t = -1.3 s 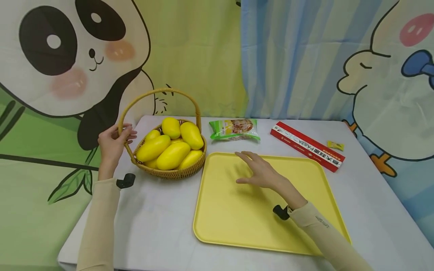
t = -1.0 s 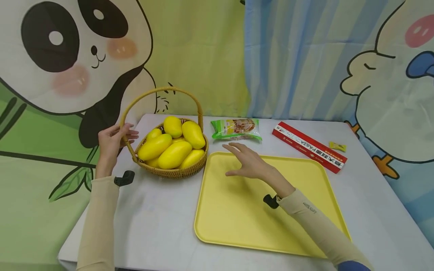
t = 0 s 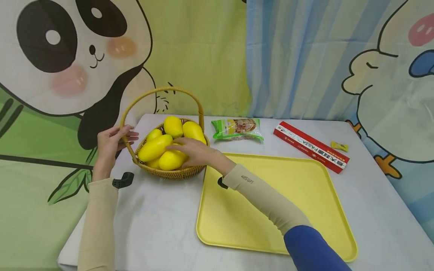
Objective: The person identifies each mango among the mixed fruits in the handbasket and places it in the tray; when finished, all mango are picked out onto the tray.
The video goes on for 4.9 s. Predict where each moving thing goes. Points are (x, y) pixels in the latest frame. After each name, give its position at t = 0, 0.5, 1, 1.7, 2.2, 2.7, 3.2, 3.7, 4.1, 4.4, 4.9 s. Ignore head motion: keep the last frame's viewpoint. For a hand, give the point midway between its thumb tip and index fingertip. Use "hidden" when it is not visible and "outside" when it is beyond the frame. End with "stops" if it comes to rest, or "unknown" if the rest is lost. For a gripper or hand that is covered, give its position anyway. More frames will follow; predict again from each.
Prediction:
yellow mango: (173, 159) (174, 153) (212, 143) (223, 162) stops
right hand: (172, 159) (173, 154) (209, 143) (220, 162) (221, 163) (216, 159) (194, 137) (184, 133) (184, 133) (186, 132) (193, 135)

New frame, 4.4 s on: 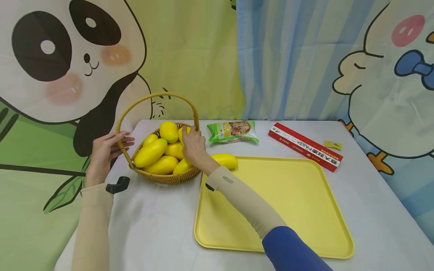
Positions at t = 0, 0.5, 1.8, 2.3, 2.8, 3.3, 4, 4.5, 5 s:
yellow mango: (184, 134) (191, 137) (216, 181) (216, 184) (217, 180) stops
right hand: (182, 136) (188, 138) (214, 182) (215, 185) (207, 175) (182, 158) (178, 166) stops

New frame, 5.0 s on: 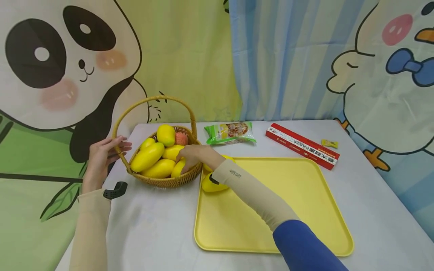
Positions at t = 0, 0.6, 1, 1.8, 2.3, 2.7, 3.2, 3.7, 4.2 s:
yellow mango: (180, 167) (180, 165) (185, 157) (224, 146) (247, 154) (252, 159) (251, 165) (251, 166) (255, 165)
right hand: (176, 169) (175, 166) (180, 157) (223, 146) (246, 153) (251, 159) (250, 164) (247, 163) (209, 154)

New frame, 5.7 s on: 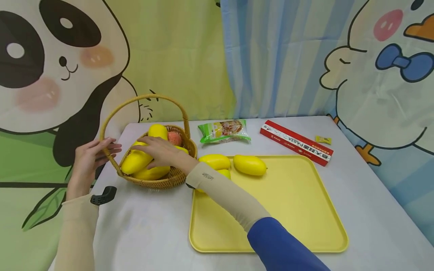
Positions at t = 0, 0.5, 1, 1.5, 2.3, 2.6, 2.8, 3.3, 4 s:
yellow mango: (137, 160) (137, 162) (136, 161) (149, 156) (191, 148) (201, 148) (206, 147) (227, 147) (256, 148)
right hand: (136, 160) (132, 163) (133, 162) (148, 154) (188, 149) (198, 148) (203, 147) (224, 147) (254, 149)

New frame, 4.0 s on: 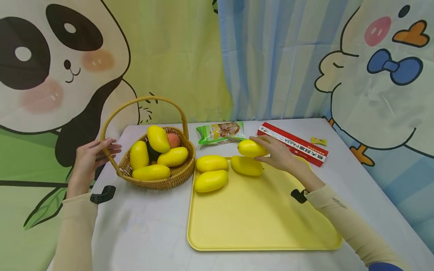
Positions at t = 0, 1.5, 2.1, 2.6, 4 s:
yellow mango: (253, 148) (274, 159) (274, 163) (275, 164) (277, 167)
right hand: (251, 150) (274, 160) (274, 164) (273, 165) (184, 155)

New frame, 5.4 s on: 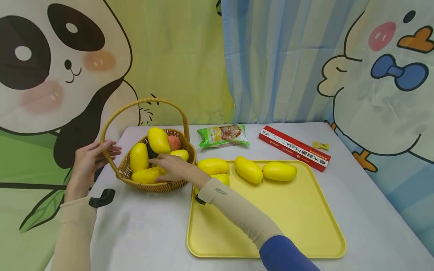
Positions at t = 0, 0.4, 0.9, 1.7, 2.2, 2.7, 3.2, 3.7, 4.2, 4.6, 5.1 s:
yellow mango: (149, 175) (148, 176) (147, 176) (146, 177) (150, 173) (166, 165) (196, 163) (219, 170) (236, 179) (240, 183) (239, 182)
right hand: (148, 172) (143, 175) (143, 176) (145, 176) (148, 173) (163, 165) (193, 164) (218, 171) (234, 180) (239, 184) (239, 184)

